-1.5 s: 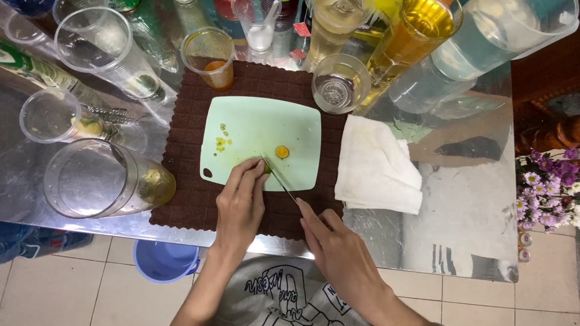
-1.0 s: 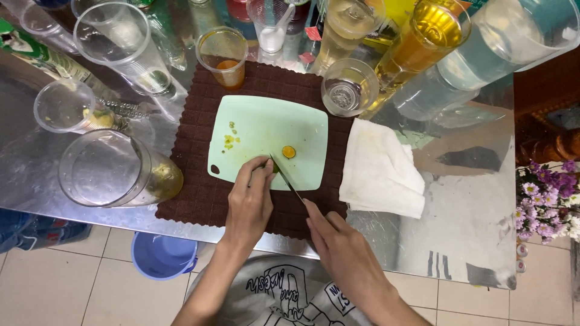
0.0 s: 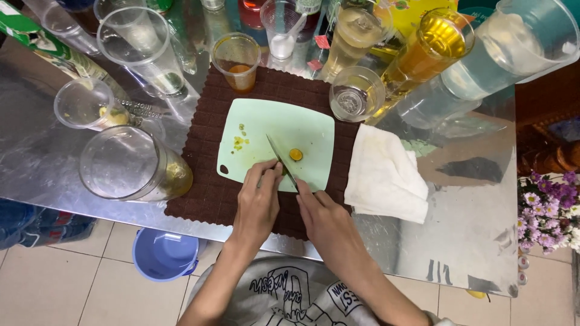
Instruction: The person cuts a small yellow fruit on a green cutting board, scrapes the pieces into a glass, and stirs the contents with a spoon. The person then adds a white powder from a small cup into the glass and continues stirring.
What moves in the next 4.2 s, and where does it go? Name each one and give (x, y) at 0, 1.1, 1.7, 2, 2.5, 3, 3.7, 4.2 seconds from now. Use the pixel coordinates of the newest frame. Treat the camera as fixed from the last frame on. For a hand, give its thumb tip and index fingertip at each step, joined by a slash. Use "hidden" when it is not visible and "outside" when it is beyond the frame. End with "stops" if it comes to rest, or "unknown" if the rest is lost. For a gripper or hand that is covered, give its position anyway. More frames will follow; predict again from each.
knife with wooden handle: (289, 175) (296, 188) (296, 187) (291, 179) (289, 177) (291, 179) (287, 175) (300, 198)
right hand: (300, 203)/(297, 178) (311, 223)/(306, 193) (309, 226)/(305, 193) (302, 214)/(301, 184) (302, 210)/(300, 181) (304, 208)/(300, 183) (298, 210)/(297, 182) (315, 241)/(310, 203)

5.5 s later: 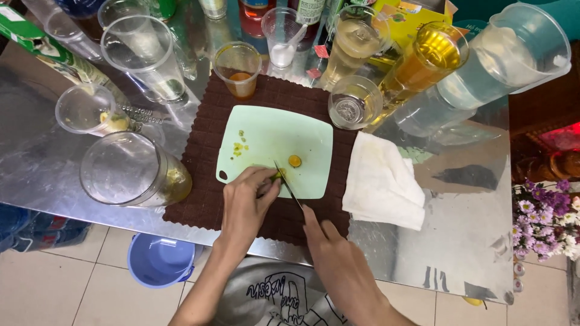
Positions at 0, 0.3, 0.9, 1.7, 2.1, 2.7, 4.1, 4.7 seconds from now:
knife with wooden handle: (295, 199) (296, 199) (288, 189) (292, 200) (289, 193) (289, 195) (306, 198) (387, 196)
small yellow-green citrus fruit (larger piece): (275, 176) (276, 174) (276, 176) (275, 176) (275, 174) (275, 175) (244, 171) (211, 169)
left hand: (280, 183)/(279, 171) (280, 183)/(278, 171) (279, 183)/(278, 171) (279, 185)/(279, 172) (278, 184)/(277, 170) (278, 183)/(277, 171) (251, 175)/(240, 155) (220, 171)/(206, 157)
right hand: (311, 240)/(308, 206) (308, 239)/(306, 204) (303, 228)/(298, 195) (326, 258)/(305, 210) (324, 252)/(300, 201) (317, 244)/(302, 200) (320, 221)/(316, 193) (381, 212)/(394, 188)

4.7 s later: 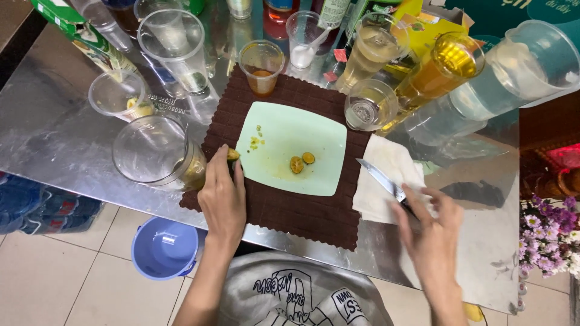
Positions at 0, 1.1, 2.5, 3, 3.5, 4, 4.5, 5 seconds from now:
knife with wooden handle: (398, 193) (406, 207) stops
light green cutting board: (291, 149) (291, 149) (291, 149) (290, 150) (293, 154) (295, 151) (354, 126) (333, 22)
small yellow-green citrus fruit (larger piece): (233, 155) (217, 159) stops
small round yellow citrus end slice: (308, 158) (329, 157) (340, 149) (354, 144) stops
pulpy yellow citrus middle slice: (296, 165) (294, 165) (174, 168) stops
left hand: (237, 161)/(225, 147) (292, 177)/(287, 164) (247, 175)/(241, 161) (248, 179)/(228, 167) (242, 179)/(239, 174) (232, 180)/(247, 177) (271, 142)/(288, 130) (166, 13)/(190, 11)
right hand: (390, 211)/(403, 187) (326, 167)/(331, 146) (339, 159)/(346, 145) (345, 154)/(350, 153) (346, 155)/(352, 153) (356, 158)/(359, 157) (439, 148)/(436, 145) (444, 16)/(453, 19)

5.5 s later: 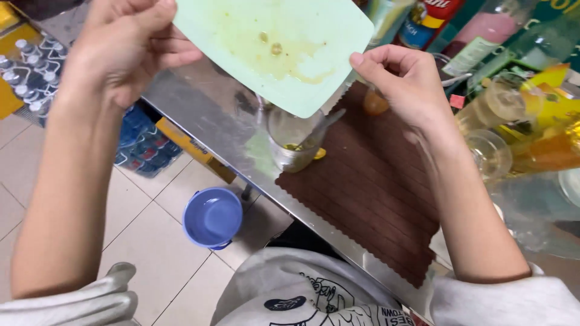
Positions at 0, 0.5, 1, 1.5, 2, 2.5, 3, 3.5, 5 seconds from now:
light green cutting board: (272, 36) (275, 50) (279, 55) (277, 55) (277, 55) (278, 55) (278, 54) (277, 54) (473, 138)
left hand: (176, 5)/(188, 11) (190, 22)/(207, 11) (195, 27)/(210, 15) (191, 27)/(207, 10) (189, 23)/(205, 8) (188, 21)/(203, 4) (188, 23)/outside (186, 21)/(199, 4) (320, 36)/(319, 18)
right hand: (353, 55)/(359, 70) (341, 80)/(346, 85) (341, 90)/(347, 94) (340, 91)/(346, 95) (340, 93)/(347, 97) (339, 94)/(348, 99) (340, 95)/(347, 99) (339, 99)/(346, 102) (560, 178)/(549, 185)

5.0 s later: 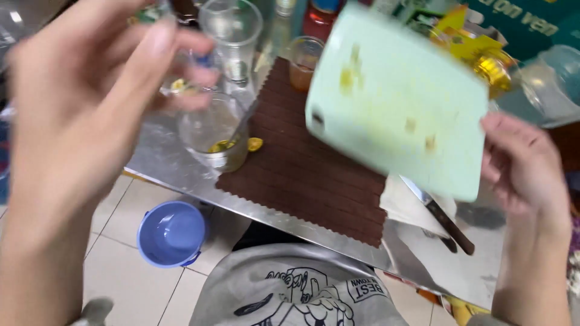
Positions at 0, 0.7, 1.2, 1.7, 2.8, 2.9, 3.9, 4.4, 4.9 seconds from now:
light green cutting board: (399, 101) (325, 150) stops
tall clear mixing glass: (216, 133) (216, 133) (214, 129) (323, 162) (378, 169) (377, 170) (377, 165) (375, 157) (376, 156)
metal stirring spoon: (243, 122) (243, 122) (243, 122) (343, 155) (404, 166) (397, 165) (385, 175) (395, 164) (388, 156)
pulpy yellow citrus middle slice: (221, 147) (221, 147) (222, 145) (309, 153) hidden hidden (357, 156) (354, 151) (353, 151)
left hand: (170, 32)/(170, 8) (169, 161)/(117, 123) (241, 155)/(192, 106) (337, 181)/(304, 127) (385, 183)/(383, 136) (384, 185)/(383, 137) (384, 180)/(381, 133) (385, 177)/(376, 124) (381, 180)/(380, 121)
right hand: (482, 122)/(475, 131) (378, 149)/(375, 157) (328, 155)/(330, 117) (378, 180)/(372, 168) (417, 194)/(413, 185) (412, 189)/(409, 183) (415, 186)/(403, 187) (420, 191)/(416, 190) (404, 181)/(391, 181)

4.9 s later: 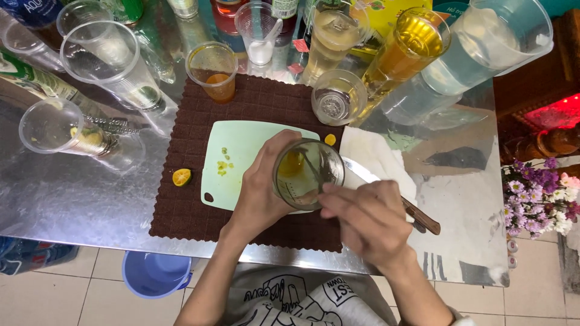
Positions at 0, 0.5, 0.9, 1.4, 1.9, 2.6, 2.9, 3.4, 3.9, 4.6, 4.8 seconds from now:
tall clear mixing glass: (304, 173) (308, 178) (305, 175) (306, 179) (313, 175) (311, 159) (318, 158) (301, 133) (298, 145) (294, 140) (295, 141)
metal stirring spoon: (314, 174) (309, 185) (319, 178) (312, 186) (337, 171) (299, 166) (320, 167) (315, 141) (301, 155) (316, 144) (308, 146)
pulpy yellow citrus middle slice: (290, 164) (294, 167) (291, 167) (292, 167) (299, 168) (303, 153) (305, 162) (286, 132) stops
left hand: (319, 196)/(297, 137) (321, 194)/(302, 143) (320, 195)/(297, 140) (317, 193)/(301, 143) (324, 205)/(319, 134) (321, 191)/(314, 128) (326, 195)/(319, 126) (312, 159)/(299, 92) (311, 173)/(303, 108) (307, 166)/(295, 104) (309, 165)/(297, 103)
right hand: (330, 205)/(318, 206) (322, 210)/(319, 208) (339, 209)/(336, 209) (333, 206)/(325, 209) (360, 187)/(349, 190) (310, 183)/(310, 170) (329, 194)/(328, 178) (333, 172)/(328, 168) (326, 167)/(306, 175) (353, 169)/(335, 171) (334, 165)/(317, 169)

